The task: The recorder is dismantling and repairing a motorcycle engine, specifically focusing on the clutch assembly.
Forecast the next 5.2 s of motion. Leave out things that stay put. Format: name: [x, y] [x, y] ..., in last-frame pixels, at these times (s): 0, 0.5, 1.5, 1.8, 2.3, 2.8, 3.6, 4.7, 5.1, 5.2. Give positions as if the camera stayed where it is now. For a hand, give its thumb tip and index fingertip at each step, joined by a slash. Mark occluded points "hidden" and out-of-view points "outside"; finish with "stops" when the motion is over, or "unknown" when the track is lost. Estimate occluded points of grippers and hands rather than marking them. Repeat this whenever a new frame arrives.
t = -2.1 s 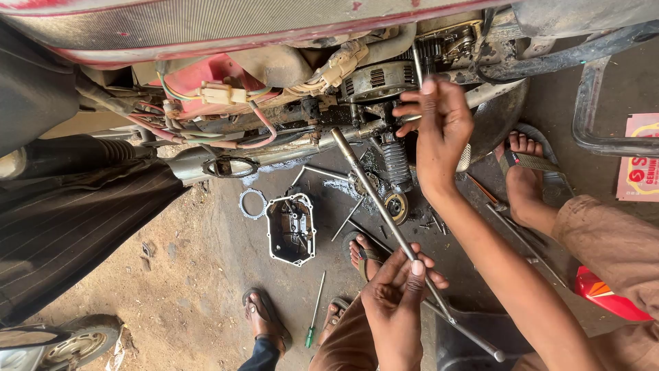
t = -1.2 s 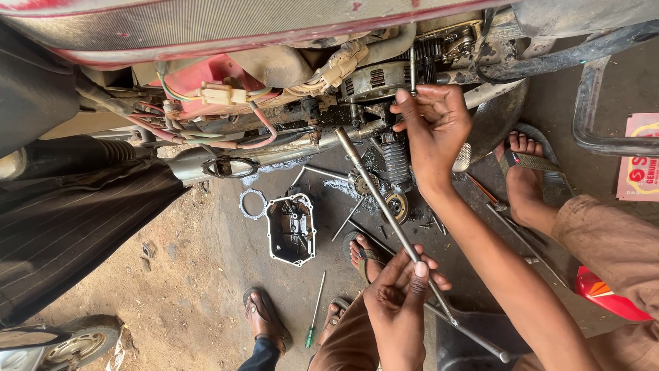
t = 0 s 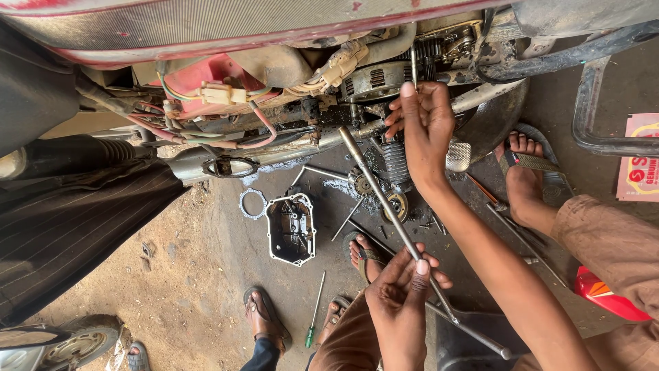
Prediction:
long T-handle socket wrench: [398, 226] [405, 222] [409, 214] [415, 212] [416, 214] [415, 209] [413, 213] [398, 225] [372, 246] [362, 252]
short thin steel rod: [414, 68] [415, 66] [413, 58] [414, 53] [415, 67] [423, 62] [433, 50] [424, 104] [441, 189] [433, 242]
left hand: [425, 264]/[422, 245] [431, 260]/[428, 242] [436, 254]/[432, 236] [441, 251]/[437, 233] [442, 253]/[438, 234] [441, 247]/[438, 229] [440, 252]/[436, 234] [426, 264]/[423, 244] [401, 286]/[398, 266] [391, 291]/[389, 271]
right hand: [409, 91]/[405, 94] [421, 89]/[396, 101] [420, 74]/[395, 94] [424, 60]/[414, 79] [406, 92]/[403, 100] [438, 74]/[443, 90] [462, 72]/[457, 58] [433, 126]/[424, 146] [448, 214]/[434, 215] [421, 232]/[418, 227]

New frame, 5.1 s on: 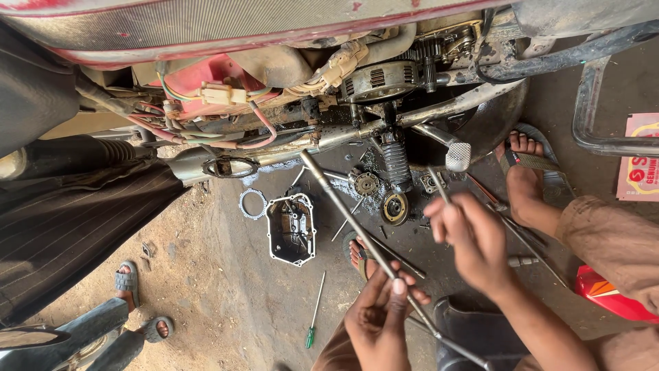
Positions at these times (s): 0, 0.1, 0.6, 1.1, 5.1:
long T-handle socket wrench: [371, 244] [361, 251] [354, 283] [401, 280] [424, 249]
short thin steel rod: [440, 188] [432, 240] [554, 261] [456, 249] [425, 239]
left hand: [399, 284]/[397, 264] [390, 289]/[388, 270] [395, 330]/[389, 305] [419, 303]/[416, 293] [286, 337]/[277, 322]
right hand: [447, 212]/[433, 214] [420, 230]/[417, 225] [471, 266]/[457, 264] [464, 261]/[467, 269] unknown

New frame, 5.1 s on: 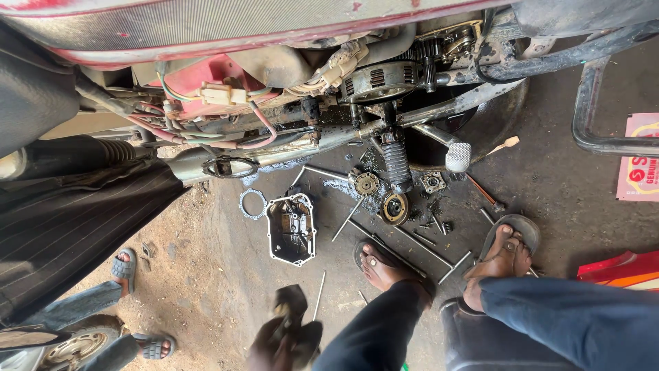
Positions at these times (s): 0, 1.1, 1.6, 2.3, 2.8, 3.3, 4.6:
square clutch lifter plate: [432, 182] [432, 182] [432, 184] [447, 297] [385, 196] [386, 123] [377, 102]
dirty crumpled rag: [295, 317] [341, 279] stops
left hand: [287, 336]/[278, 321] [393, 363]/[377, 330] [369, 322]/[355, 284] [431, 313]/[434, 300] [370, 212]/[373, 198] [372, 130]/[375, 114] [389, 105]/[360, 100]

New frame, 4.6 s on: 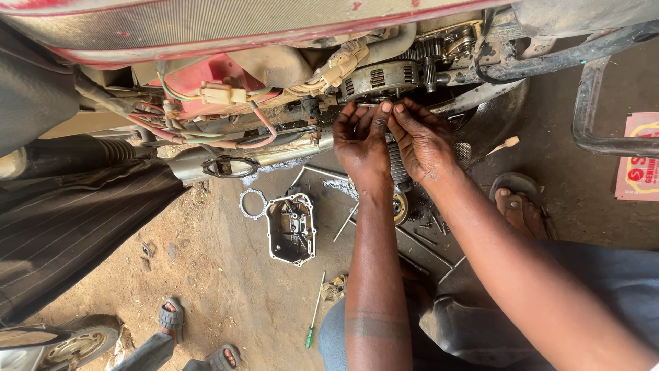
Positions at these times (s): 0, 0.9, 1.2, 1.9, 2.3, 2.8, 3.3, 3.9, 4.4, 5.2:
left hand: [387, 109]/[358, 104] [387, 109]/[368, 104] [386, 105]/[369, 103] [388, 102]/[371, 102] [385, 101]/[370, 103] [390, 101]/[366, 106] [382, 99]/[370, 102] stops

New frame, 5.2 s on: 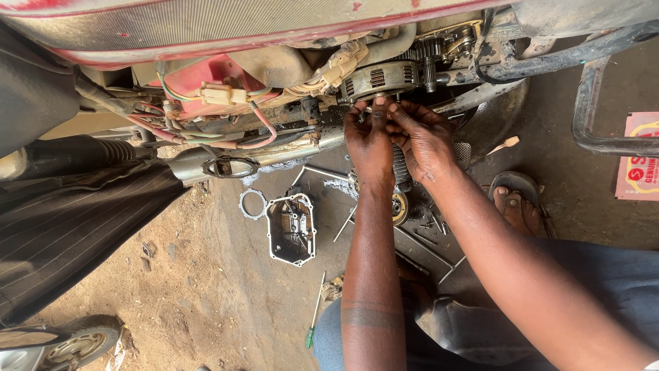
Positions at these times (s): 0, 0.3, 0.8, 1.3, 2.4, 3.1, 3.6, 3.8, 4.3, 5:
square clutch lifter plate: [375, 107] [374, 106] [384, 106] [384, 105] [377, 107] [377, 108] hidden hidden hidden [429, 247]
left hand: [382, 101]/[369, 102] [383, 100]/[372, 101] [378, 98]/[374, 99] [373, 99]/[380, 102] [389, 93]/[376, 107] [391, 97]/[377, 109] [384, 194]/[365, 221] [416, 238]/[394, 251] [431, 238]/[417, 241] [411, 213]/[408, 226]
right hand: [396, 109]/[397, 107] [397, 110]/[401, 107] [402, 110]/[399, 106] [403, 106]/[393, 107] [405, 108]/[401, 106] [406, 109]/[399, 108] [398, 166]/[397, 174] [381, 244]/[374, 241] [413, 226]/[413, 227] [427, 212]/[432, 206]

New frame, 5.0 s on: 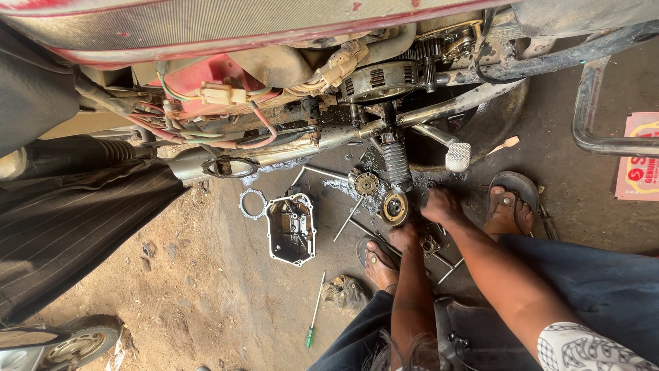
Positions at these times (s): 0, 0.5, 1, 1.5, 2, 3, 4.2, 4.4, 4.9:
small dark clutch spring: hidden hidden hidden hidden [348, 219] [360, 107] hidden hidden hidden
small dark clutch spring: hidden hidden hidden hidden [387, 223] [400, 100] hidden hidden hidden
small dark clutch spring: hidden hidden hidden hidden hidden hidden [391, 127] [388, 130] [378, 101]
left hand: [410, 212]/[407, 225] [406, 230]/[393, 225] [403, 218]/[396, 207] [402, 222]/[400, 225] [352, 208]/[346, 203] [369, 112]/[359, 114] [386, 140]/[386, 124] [380, 143]/[381, 123] [385, 110]/[371, 104]
right hand: [427, 211]/[431, 204] [448, 223]/[454, 218] [414, 212]/[422, 200] [417, 222]/[421, 221] [399, 244]/[389, 234] [401, 107]/[403, 105] [392, 131]/[385, 125] [385, 145]/[380, 129] [401, 119]/[398, 108]

